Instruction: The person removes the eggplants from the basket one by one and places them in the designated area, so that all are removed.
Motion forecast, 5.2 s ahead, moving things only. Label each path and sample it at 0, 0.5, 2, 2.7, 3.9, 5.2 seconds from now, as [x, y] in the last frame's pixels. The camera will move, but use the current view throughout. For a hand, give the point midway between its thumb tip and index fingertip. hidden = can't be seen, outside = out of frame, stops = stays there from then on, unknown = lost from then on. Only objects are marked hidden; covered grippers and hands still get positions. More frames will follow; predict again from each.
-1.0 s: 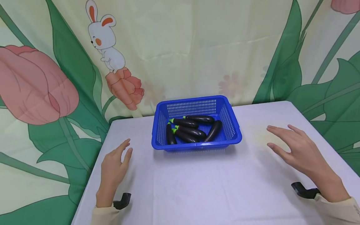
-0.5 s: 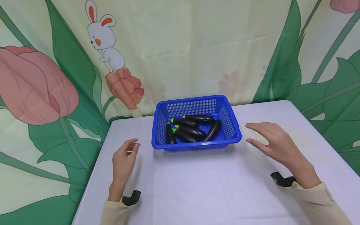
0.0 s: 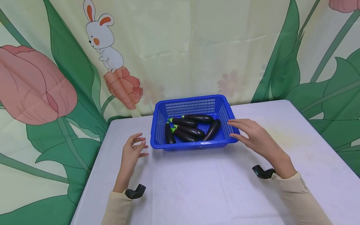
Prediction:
dark purple eggplant: [212, 130] [212, 130] [210, 134] [209, 134] [214, 117] [249, 107]
left hand: [144, 137] [152, 134] stops
right hand: [233, 132] [219, 131] [211, 136] [211, 135] [216, 118] [252, 107]

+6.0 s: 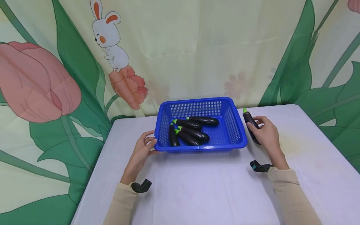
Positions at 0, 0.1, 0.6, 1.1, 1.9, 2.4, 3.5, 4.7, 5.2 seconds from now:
dark purple eggplant: [251, 126] [250, 127] [249, 134] [249, 137] stops
right hand: [254, 121] [253, 122] [249, 128] [249, 130] [250, 129] [251, 129] [255, 121] [210, 124] [199, 131]

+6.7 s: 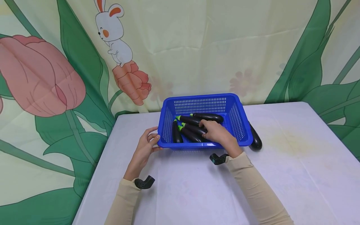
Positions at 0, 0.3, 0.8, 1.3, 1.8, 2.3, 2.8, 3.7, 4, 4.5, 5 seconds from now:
dark purple eggplant: [196, 129] [196, 130] [197, 126] [203, 121] [210, 118] [218, 113] [229, 109] [255, 109] [260, 113] [261, 121] [262, 127]
right hand: [203, 132] [203, 130] [206, 129] [211, 125] [217, 121] [226, 117] [237, 113] [263, 113] [269, 115] [270, 123] [270, 129]

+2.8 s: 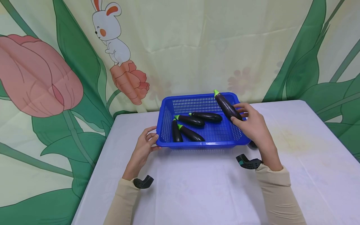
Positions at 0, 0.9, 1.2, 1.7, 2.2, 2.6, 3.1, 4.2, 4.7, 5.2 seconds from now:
dark purple eggplant: [228, 108] [253, 108] [257, 112] [259, 120] [260, 126] [259, 128] stops
right hand: [235, 112] [261, 112] [267, 114] [268, 121] [268, 127] [266, 128] [266, 129] [271, 122] [263, 114] [238, 115]

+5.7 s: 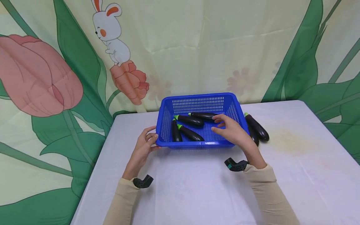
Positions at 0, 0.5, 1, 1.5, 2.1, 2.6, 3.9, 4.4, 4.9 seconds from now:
dark purple eggplant: [191, 134] [191, 134] [190, 134] [189, 134] [190, 134] [190, 132] [200, 120] [210, 116] [228, 109]
right hand: [214, 124] [198, 130] [195, 134] [195, 136] [195, 135] [196, 134] [207, 124] [217, 120] [234, 113]

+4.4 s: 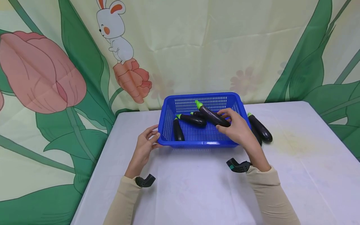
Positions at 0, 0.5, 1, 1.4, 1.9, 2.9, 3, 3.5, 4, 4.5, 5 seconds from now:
dark purple eggplant: [213, 116] [231, 109] [250, 107] [263, 108] [270, 113] [269, 124] stops
right hand: [220, 120] [237, 113] [257, 110] [270, 109] [278, 113] [279, 123] stops

